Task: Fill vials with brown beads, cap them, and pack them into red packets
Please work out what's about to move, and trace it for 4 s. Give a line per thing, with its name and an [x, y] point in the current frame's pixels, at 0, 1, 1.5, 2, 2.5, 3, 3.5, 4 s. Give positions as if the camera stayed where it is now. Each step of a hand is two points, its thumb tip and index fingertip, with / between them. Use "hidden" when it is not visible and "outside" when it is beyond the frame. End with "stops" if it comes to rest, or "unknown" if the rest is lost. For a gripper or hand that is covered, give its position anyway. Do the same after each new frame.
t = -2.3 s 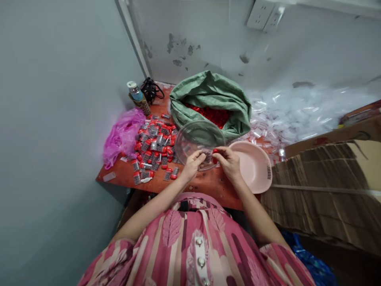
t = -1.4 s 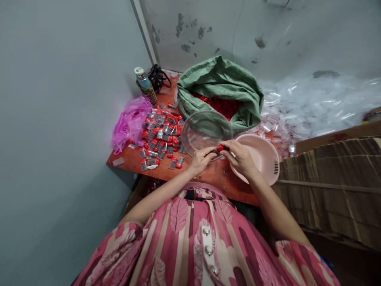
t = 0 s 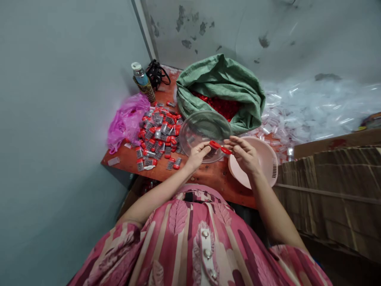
clear plastic bowl: [205, 136] [205, 136] [205, 136] [205, 136] [204, 136] [244, 135] [247, 146] [250, 154]
red-capped bead vial: [213, 147] [210, 160] [201, 167] [204, 166] [239, 187] [241, 177] [238, 190] [239, 190]
left hand: [212, 148]/[214, 144] [207, 161]/[210, 157] [199, 168]/[201, 163] [203, 167]/[204, 160] [193, 151]/[191, 150] [225, 153]/[224, 150] unknown
right hand: [232, 150]/[230, 139] [212, 156]/[209, 157] [203, 161]/[197, 165] [204, 164]/[201, 163] [245, 180]/[238, 182] [243, 171]/[242, 171] [245, 183]/[238, 184] [252, 185]/[236, 183]

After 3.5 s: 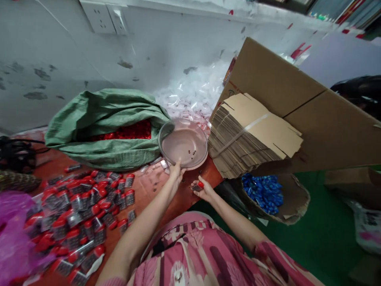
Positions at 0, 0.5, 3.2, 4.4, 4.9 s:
clear plastic bowl: [177, 149] [186, 152] stops

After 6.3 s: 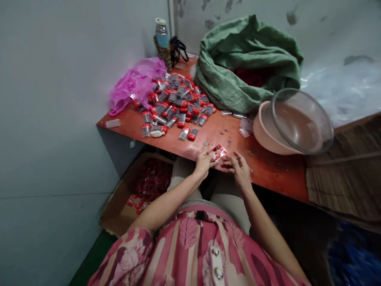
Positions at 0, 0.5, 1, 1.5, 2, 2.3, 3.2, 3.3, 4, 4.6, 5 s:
red-capped bead vial: [193, 134] [193, 134] [193, 134] [193, 134] [193, 134] [193, 134] [193, 134] [193, 134] [193, 134] [208, 144] [207, 150]
red printed packet: hidden hidden hidden hidden hidden hidden hidden hidden [193, 161] [184, 155] [192, 156]
left hand: [215, 153]/[214, 153] [224, 181]/[222, 170] [162, 132]/[159, 127] [211, 153]/[211, 144] [221, 152]/[223, 150] [223, 154]/[223, 145] [188, 160]/[189, 163] [189, 162]/[193, 166] [192, 160]/[194, 164] [185, 153]/[184, 159] [193, 152]/[194, 155]
right hand: [230, 159]/[231, 153] [226, 150]/[227, 146] [228, 150]/[228, 146] [226, 152]/[223, 150] [230, 150]/[227, 147] [229, 146]/[231, 140] [230, 149]/[231, 143] [225, 150]/[225, 144] [199, 136]/[195, 132] [205, 146]/[203, 146] [199, 157]/[202, 153]

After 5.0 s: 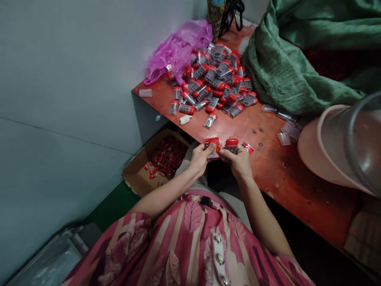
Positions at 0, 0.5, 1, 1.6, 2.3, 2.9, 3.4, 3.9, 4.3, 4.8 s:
red-capped bead vial: [231, 146] [237, 151] [225, 152] [220, 154] [226, 153] [248, 157] [258, 168] [243, 171] [243, 167] [246, 162]
red printed packet: [213, 147] [183, 149] [187, 153] [203, 161] [210, 158] [231, 163] [237, 159] [237, 153] [243, 155] [246, 156]
left hand: [216, 144]/[215, 147] [188, 147]/[188, 154] [189, 149]/[191, 151] [203, 158]/[211, 155] [186, 154]/[187, 165] [234, 164]/[233, 164] [242, 159]/[234, 162] [241, 153]/[236, 156] [247, 158]/[242, 157] [253, 164]/[248, 164]
right hand: [221, 151]/[224, 148] [225, 155]/[231, 152] [215, 156]/[218, 152] [209, 159]/[213, 156] [216, 155]/[223, 156] [238, 162]/[243, 160] [258, 170]/[254, 165] [242, 179]/[250, 169] [243, 174]/[253, 174] [247, 171]/[257, 174]

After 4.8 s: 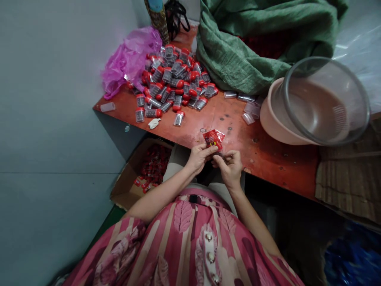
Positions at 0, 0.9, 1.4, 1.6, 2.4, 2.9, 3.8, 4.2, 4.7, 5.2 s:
red-capped bead vial: [215, 148] [158, 148] hidden hidden hidden hidden hidden hidden hidden hidden
red-capped bead vial: [179, 118] [179, 118] [179, 118] [179, 118] [179, 118] [187, 117] [224, 128] [202, 148] [198, 144] [197, 142]
red printed packet: [213, 142] [158, 148] hidden hidden hidden hidden hidden hidden hidden hidden
red printed packet: hidden hidden [218, 138] [218, 137] [170, 142] [168, 137] [191, 136] [185, 136] [190, 133] [191, 134]
left hand: [218, 148]/[217, 149] [167, 153]/[171, 154] [217, 141]/[219, 134] [216, 140]/[219, 136] [168, 142]/[171, 146] [168, 136]/[168, 144] [192, 136]/[192, 140] [186, 133]/[186, 137] [190, 135]/[191, 136] [196, 138]/[197, 141]
right hand: [217, 156]/[227, 156] [209, 154]/[212, 151] [225, 152]/[226, 153] [229, 147]/[229, 147] [177, 118]/[186, 125] [185, 124]/[184, 121] [221, 133]/[228, 131] [200, 154]/[204, 150] [198, 151]/[201, 149] [197, 149]/[202, 148]

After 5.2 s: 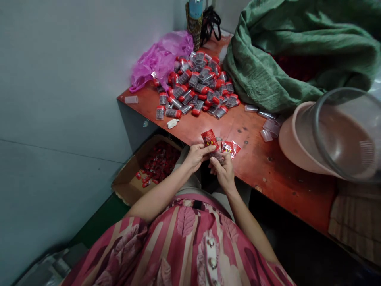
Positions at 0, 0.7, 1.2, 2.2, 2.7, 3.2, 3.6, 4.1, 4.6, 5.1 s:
red-capped bead vial: [215, 151] [213, 146] [200, 149] hidden hidden hidden hidden hidden hidden hidden
red-capped bead vial: hidden hidden hidden hidden hidden [223, 115] [211, 147] [218, 151] [215, 147] [214, 141]
red printed packet: [210, 141] [212, 143] [199, 146] hidden hidden hidden hidden hidden hidden hidden
red printed packet: hidden hidden hidden [234, 148] [211, 144] [192, 138] [199, 137] [211, 139] stops
left hand: [216, 147]/[215, 149] [216, 150]/[216, 156] [203, 155]/[203, 157] [229, 150]/[232, 146] [211, 143]/[210, 148] [190, 134]/[191, 138] [200, 134]/[200, 139] [216, 144]/[215, 144] [216, 144]/[216, 147] [217, 145]/[217, 151]
right hand: [213, 158]/[218, 157] [216, 155]/[216, 156] [204, 158]/[210, 155] [239, 151]/[243, 146] [221, 122]/[223, 129] [221, 116]/[223, 118] [212, 155]/[215, 152] [217, 159]/[224, 152] [217, 156]/[224, 152] [216, 155]/[223, 152]

